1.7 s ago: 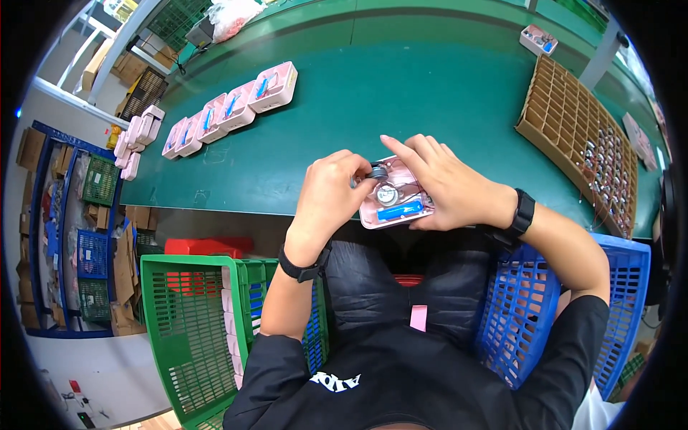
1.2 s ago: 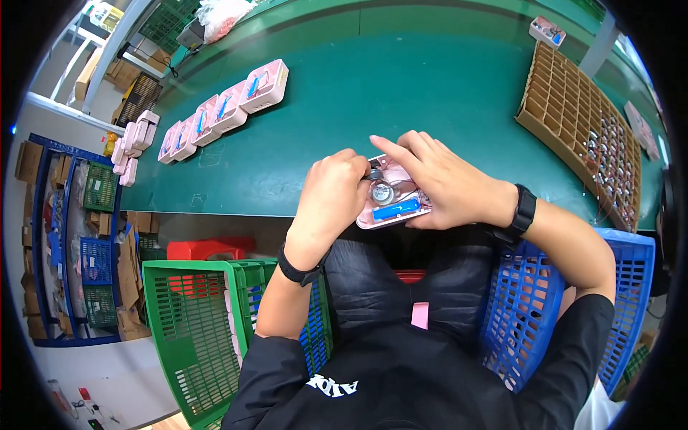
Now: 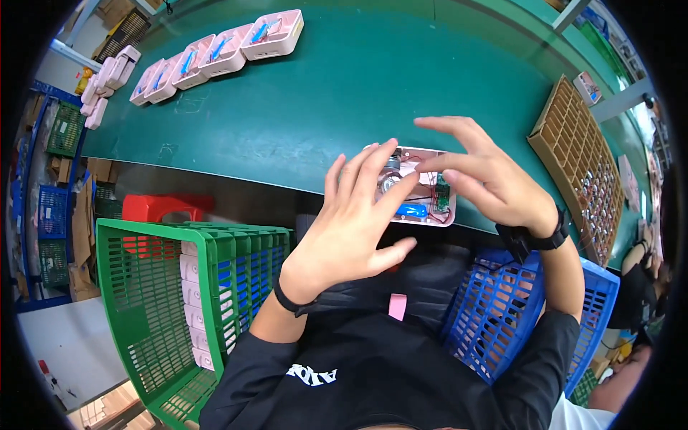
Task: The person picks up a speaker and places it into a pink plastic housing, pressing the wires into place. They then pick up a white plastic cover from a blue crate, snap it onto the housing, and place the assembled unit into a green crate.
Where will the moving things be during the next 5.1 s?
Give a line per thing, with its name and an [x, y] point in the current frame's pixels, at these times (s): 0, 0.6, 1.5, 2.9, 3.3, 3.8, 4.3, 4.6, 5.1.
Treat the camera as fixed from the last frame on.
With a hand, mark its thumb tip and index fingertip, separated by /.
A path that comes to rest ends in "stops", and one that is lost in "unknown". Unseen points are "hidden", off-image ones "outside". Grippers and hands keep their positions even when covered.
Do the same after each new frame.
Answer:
pink plastic housing with blue battery: [416, 187] [400, 155] [387, 161] [385, 171] [424, 159] [586, 54] stops
pink plastic housing with blue battery: [273, 34] [273, 34] [273, 34] [273, 34] [273, 34] [275, 39] [375, 133] [382, 154] [390, 161]
small round black speaker with wires: hidden hidden hidden hidden hidden hidden hidden [583, 184] [599, 175]
left hand: [396, 229]/[414, 174] [389, 187]/[421, 162] [387, 195]/[402, 188] [366, 169]/[374, 146] [309, 73]/[285, 45] [288, 64]/[273, 59] [352, 173]/[346, 166] [355, 193]/[343, 186] [361, 193]/[345, 188]
right hand: [443, 200]/[422, 160] [445, 182]/[441, 165] [430, 202]/[421, 190] [424, 194]/[417, 190] [386, 189]/[385, 181] [454, 63]/[457, 60] [574, 182]/[576, 173] [583, 174]/[584, 170] [609, 158]/[606, 162]

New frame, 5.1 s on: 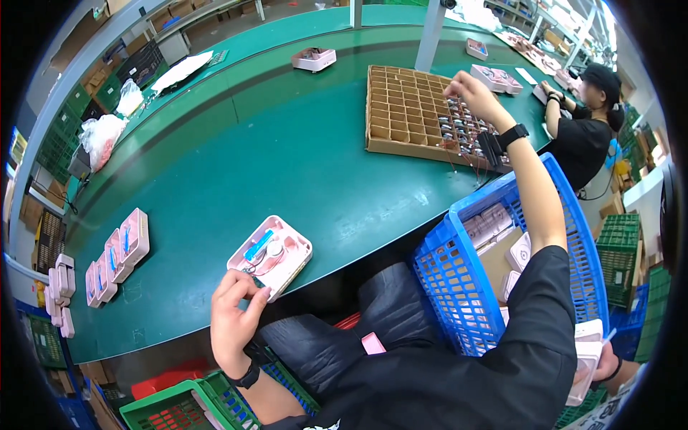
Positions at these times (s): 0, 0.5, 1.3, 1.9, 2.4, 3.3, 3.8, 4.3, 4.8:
pink plastic housing with blue battery: [270, 257] [296, 249] [276, 258] [295, 250] [283, 244] [275, 246] stops
small round black speaker with wires: [454, 109] [428, 106] [294, 300] [321, 173] [291, 228] [260, 238] stops
left hand: [269, 291]/[256, 294] [291, 273]/[278, 267] [267, 284]/[322, 281] [356, 269]/[332, 263] [263, 249]/[264, 237] [265, 250]/[253, 241] [251, 250]/[242, 244] [251, 251]/[243, 245] [252, 252]/[247, 247]
right hand: [450, 88]/[452, 92] [456, 36]/[447, 50] [335, 322]/[272, 279] [337, 162]/[316, 152] [306, 232]/[295, 217] [308, 249]/[275, 200] [311, 259]/[272, 201] [311, 262]/[270, 206] [310, 262]/[267, 208]

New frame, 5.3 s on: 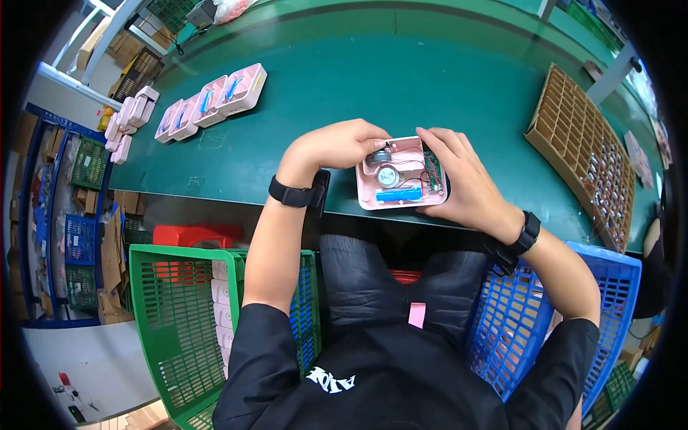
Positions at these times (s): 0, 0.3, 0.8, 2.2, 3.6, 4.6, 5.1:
pink plastic housing with blue battery: [402, 173] [402, 173] [409, 173] [390, 169] [399, 113] [426, 17] [426, 17]
pink plastic housing with blue battery: [242, 89] [242, 89] [242, 89] [242, 89] [242, 89] [319, 107] [444, 161]
small round black speaker with wires: [378, 156] [385, 153] [408, 145] [446, 8] stops
left hand: [384, 144]/[390, 145] [388, 145]/[395, 147] [413, 139]/[420, 134] [406, 205]/[408, 186] [403, 130]/[406, 107] [296, 131]/[305, 119] [411, 184]/[420, 180]
right hand: [426, 200]/[420, 129] [427, 204]/[421, 129] [450, 185]/[437, 175] [428, 185]/[425, 179] [472, 218]/[467, 205] [589, 160]/[596, 159] [603, 144]/[599, 152]

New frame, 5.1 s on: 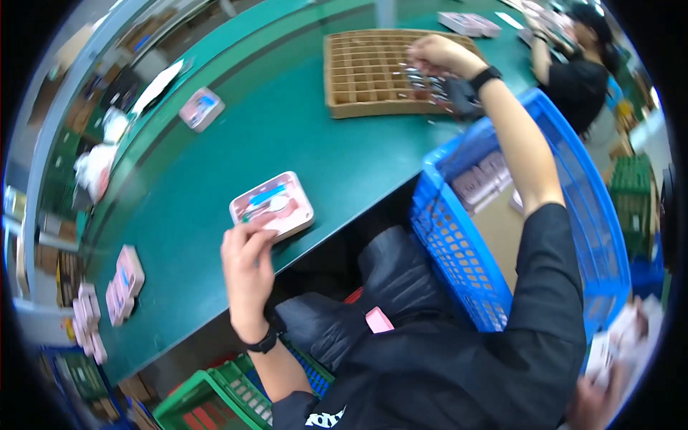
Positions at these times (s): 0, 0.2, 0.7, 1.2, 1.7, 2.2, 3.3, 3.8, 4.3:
pink plastic housing with blue battery: [272, 207] [268, 213] [257, 218] [251, 226] [251, 226] [265, 224] [272, 214] [256, 229] [257, 230]
small round black speaker with wires: [415, 73] [408, 47] [374, 84] [334, 113] [281, 156] [224, 213] [223, 225] [242, 220] [246, 219]
left hand: [271, 241]/[272, 233] [274, 240]/[273, 231] [301, 207]/[289, 186] [313, 190]/[302, 178] [244, 113]/[228, 105] [225, 218]/[217, 210] [227, 230]/[217, 226] [244, 226]/[236, 221] [246, 225]/[239, 219]
right hand: [412, 54]/[415, 63] [407, 19]/[405, 28] [378, 64]/[380, 58] [369, 61]/[360, 54] [250, 119]/[233, 80] [276, 213]/[248, 172] [312, 236]/[297, 190] [293, 247]/[235, 190] [291, 245]/[236, 190]

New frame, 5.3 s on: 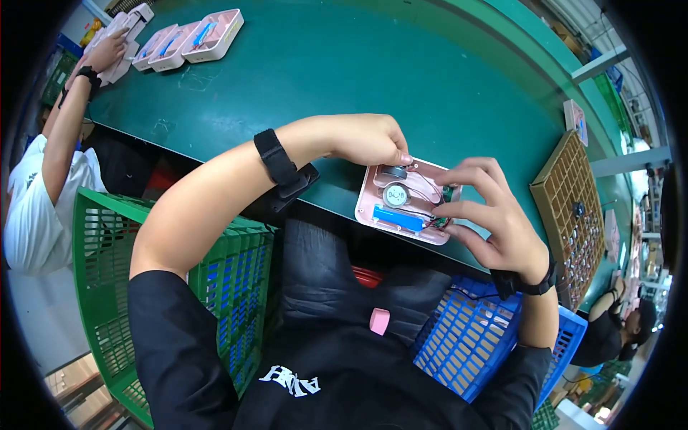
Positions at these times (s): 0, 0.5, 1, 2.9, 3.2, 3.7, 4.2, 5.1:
pink plastic housing with blue battery: [409, 200] [414, 195] [422, 198] [418, 184] [427, 181] [443, 173] [450, 158] [455, 165]
small round black speaker with wires: [396, 172] [404, 168] hidden [429, 158] [429, 158] [429, 158] hidden hidden
left hand: [410, 163]/[402, 167] [414, 156]/[418, 150] [426, 202]/[439, 194] [380, 243]/[402, 211] [384, 255]/[406, 228] [382, 246]/[408, 229] [387, 249]/[410, 228] [385, 251]/[412, 231]
right hand: [448, 240]/[440, 202] [459, 216]/[456, 207] [460, 217]/[452, 210] [432, 226]/[423, 215] [432, 221]/[426, 212] [436, 220]/[430, 214] [430, 219]/[421, 214] [436, 232]/[424, 225]

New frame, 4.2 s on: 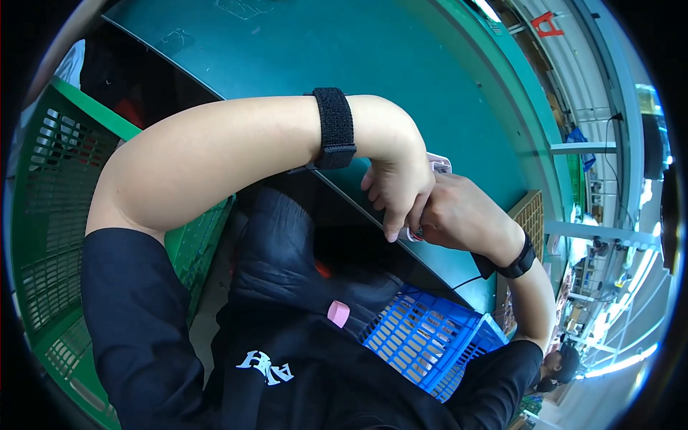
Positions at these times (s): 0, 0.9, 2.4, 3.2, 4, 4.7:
pink plastic housing with blue battery: [432, 177] [433, 185] [496, 85] stops
pink plastic housing with blue battery: hidden hidden hidden [424, 349] [452, 237] [435, 172]
left hand: [390, 243]/[402, 229] [387, 245]/[403, 232] [405, 149]/[398, 140] [363, 155]/[373, 138] [408, 226]/[489, 207] [410, 137]/[448, 97]
right hand: [422, 226]/[416, 219] [425, 238]/[418, 230] [506, 162]/[518, 155] [421, 342]/[430, 363] [486, 228]/[447, 224] [519, 257]/[525, 243]

